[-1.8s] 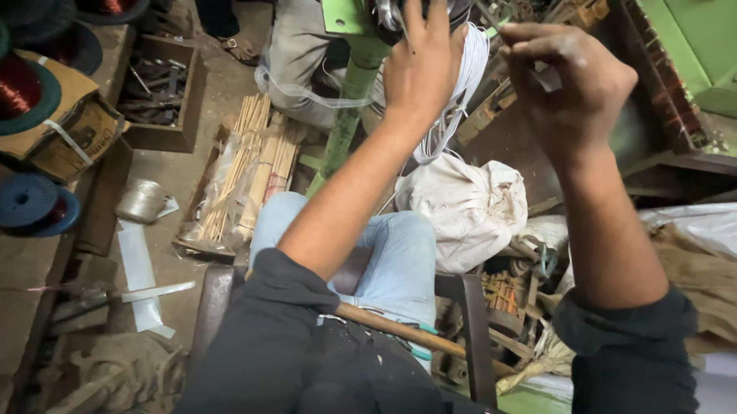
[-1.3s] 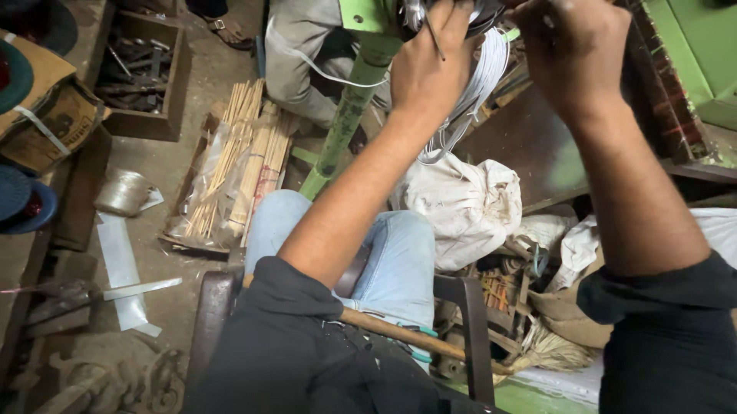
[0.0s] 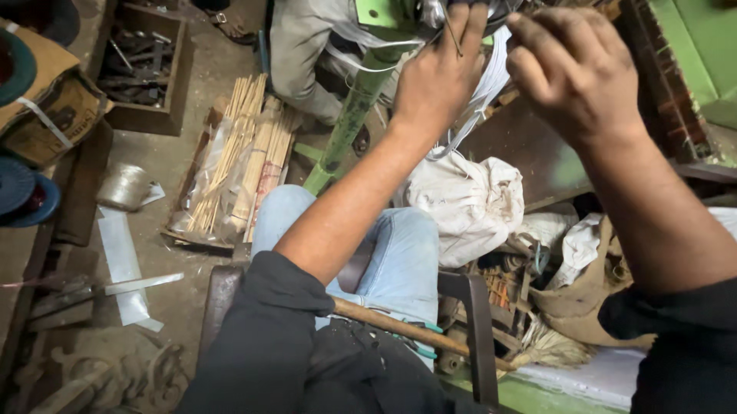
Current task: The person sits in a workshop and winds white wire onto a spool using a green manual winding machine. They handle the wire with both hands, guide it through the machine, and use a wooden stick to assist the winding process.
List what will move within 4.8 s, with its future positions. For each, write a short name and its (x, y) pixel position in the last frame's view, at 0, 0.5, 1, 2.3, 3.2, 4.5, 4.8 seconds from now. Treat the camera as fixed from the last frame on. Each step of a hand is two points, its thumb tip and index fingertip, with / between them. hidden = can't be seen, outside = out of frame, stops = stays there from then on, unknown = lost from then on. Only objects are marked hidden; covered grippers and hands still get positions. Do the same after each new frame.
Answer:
left hand: (477, 55)/(474, 2) (466, 61)/(470, 13) (349, 255)/(354, 238) (156, 309)/(157, 302) (211, 251)/(206, 248) (100, 281)/(68, 285) (109, 282)/(73, 284)
right hand: (524, 46)/(526, 44) (518, 36)/(531, 48) (449, 278)/(455, 276) (475, 282)/(498, 271) (469, 283)/(487, 282) (341, 222)/(340, 220) (346, 240)/(344, 232)

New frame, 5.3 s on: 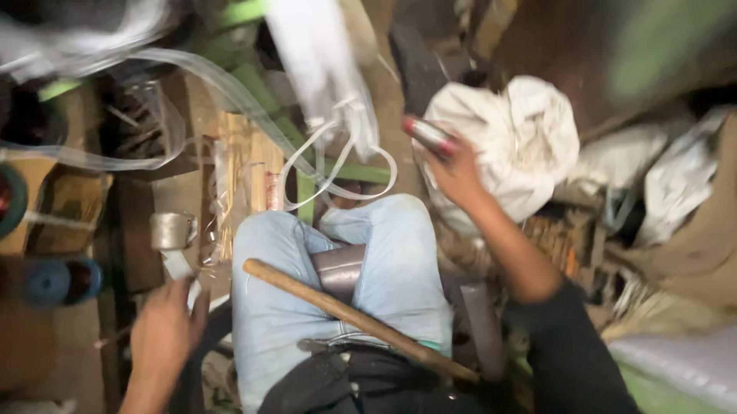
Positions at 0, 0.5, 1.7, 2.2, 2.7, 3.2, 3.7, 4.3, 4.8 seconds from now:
red-tipped mallet with metal handle: (435, 143) (435, 176) (479, 16) (506, 101) (571, 113) outside (535, 53) (515, 48) (364, 39)
left hand: (207, 297)/(187, 278) (245, 123)/(193, 61) (268, 20)/outside (282, 29)/outside (277, 30)/outside (278, 26)/outside (282, 24)/outside (257, 48)/outside (260, 49)/outside
right hand: (425, 162)/(426, 141) (461, 224)/(462, 205) (444, 35)/(453, 12) (440, 56)/(463, 15) (462, 34)/(465, 11) (435, 20)/outside (431, 37)/(433, 10) (424, 69)/(438, 40) (358, 90)/(379, 63)

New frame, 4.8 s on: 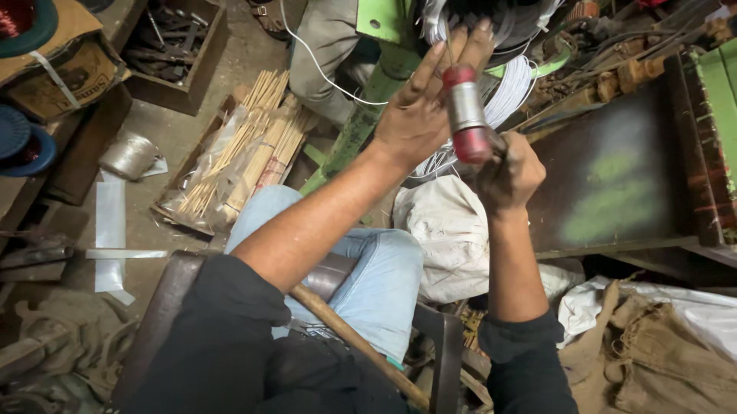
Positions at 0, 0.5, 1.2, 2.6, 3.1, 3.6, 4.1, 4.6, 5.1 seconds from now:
red-tipped mallet with metal handle: (472, 121) (489, 188) (502, 117) (445, 248) (455, 240) (448, 240) (436, 245) (431, 248) (410, 246)
small flat pale wooden stick: hidden hidden hidden hidden hidden hidden (319, 196) (421, 143) (408, 100)
left hand: (449, 91)/(473, 47) (446, 87)/(473, 46) (454, 100)/(484, 64) (282, 180)/(300, 164) outside outside (311, 198)/(332, 182) (410, 148)/(442, 145) (402, 81)/(428, 81)
right hand: (474, 150)/(504, 143) (485, 142)/(499, 140) (500, 122)/(510, 111) (452, 276)/(462, 273) (461, 283)/(466, 282) (456, 278)/(462, 279) (444, 280)/(452, 277) (438, 286)/(444, 282) (432, 271)/(436, 264)

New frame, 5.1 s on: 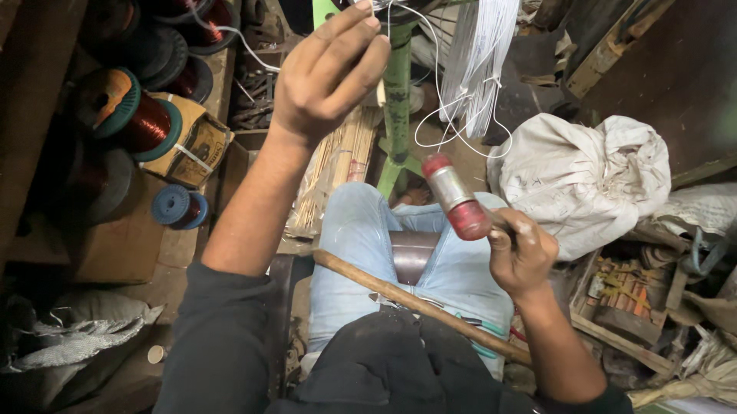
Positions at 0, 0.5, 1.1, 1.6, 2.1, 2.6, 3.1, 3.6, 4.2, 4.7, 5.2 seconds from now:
red-tipped mallet with metal handle: (463, 202) (434, 201) (441, 178) (425, 207) (433, 174) (451, 225) (409, 88) (451, 220) (439, 222) (416, 195) (423, 201)
small flat pale wooden stick: (377, 63) (380, 55) (384, 46) (386, 39) (390, 35) (387, 30) (387, 19) (382, 25) stops
left hand: (367, 49)/(381, 37) (371, 44)/(384, 32) (378, 40)/(389, 29) (380, 36)/(389, 22) (384, 36)/(394, 18) (384, 30)/(391, 11) (376, 23)/outside (373, 23)/(384, 3) (373, 20)/outside (373, 23)/(381, 3) (371, 16)/(383, 2)
right hand: (492, 222)/(499, 213) (470, 216)/(478, 197) (449, 167)/(475, 152) (460, 164)/(469, 152) (462, 154)/(480, 138) (468, 167)/(479, 149) (449, 140)/(458, 114) (453, 154)/(472, 143) (451, 152)/(468, 134) (458, 169)/(467, 153) (454, 170)/(468, 156)

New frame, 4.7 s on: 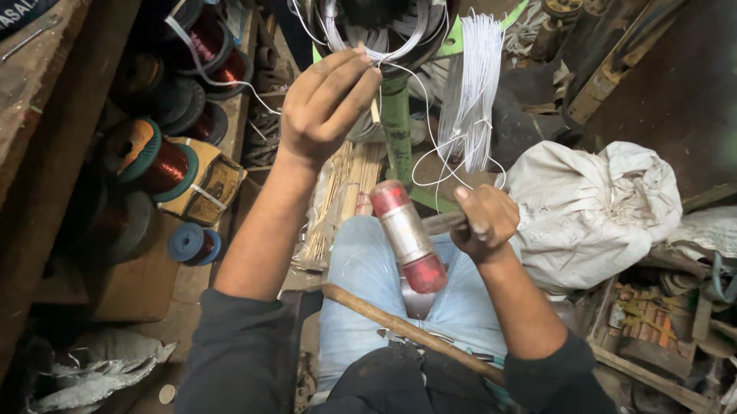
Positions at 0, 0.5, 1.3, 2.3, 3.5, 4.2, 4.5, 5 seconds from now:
red-tipped mallet with metal handle: (417, 233) (424, 239) (448, 218) (530, 235) (475, 88) (519, 143) (427, 79) (468, 77)
small flat pale wooden stick: (371, 85) (372, 84) (380, 78) (438, 54) (432, 43) (384, 273) hidden hidden
left hand: (367, 81)/(373, 65) (365, 75)/(375, 64) (373, 76)/(379, 56) (436, 57)/(445, 31) (434, 50)/(438, 18) (392, 154)/(398, 133) (404, 191)/(404, 176) (405, 199)/(406, 183)
right hand: (456, 207)/(464, 192) (453, 208)/(464, 195) (460, 202)/(485, 182) (518, 204)/(531, 192) (502, 149)/(509, 124) (526, 199)/(539, 172) (494, 143)/(520, 97) (516, 113)/(498, 81)

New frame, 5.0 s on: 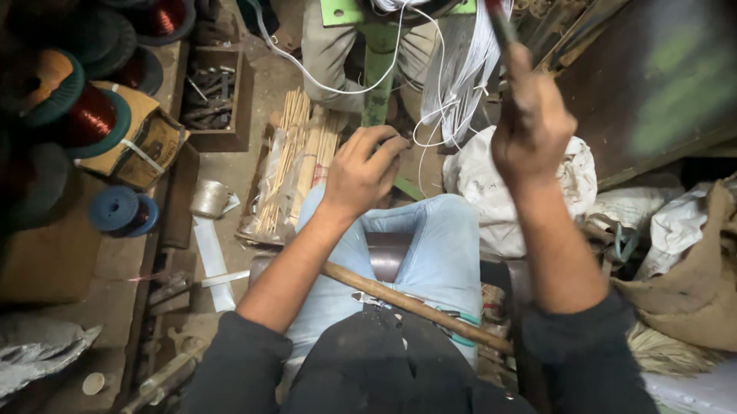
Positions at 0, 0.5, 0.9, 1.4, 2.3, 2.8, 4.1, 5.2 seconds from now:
red-tipped mallet with metal handle: (502, 29) (359, 247) (351, 288) (363, 296) stops
left hand: (396, 159)/(403, 142) (301, 158)/(293, 135) (358, 139)/(349, 110) (405, 187)/(387, 181) (304, 171)/(302, 171) (301, 179)/(298, 180) (300, 184)/(297, 186) (302, 185)/(298, 187)
right hand: (517, 78)/(523, 39) (407, 270)/(392, 254) (391, 302)/(389, 292) (462, 220)/(467, 212) (489, 194)/(489, 193) (483, 196)/(484, 192) (479, 202)/(481, 197) (479, 204)/(480, 199)

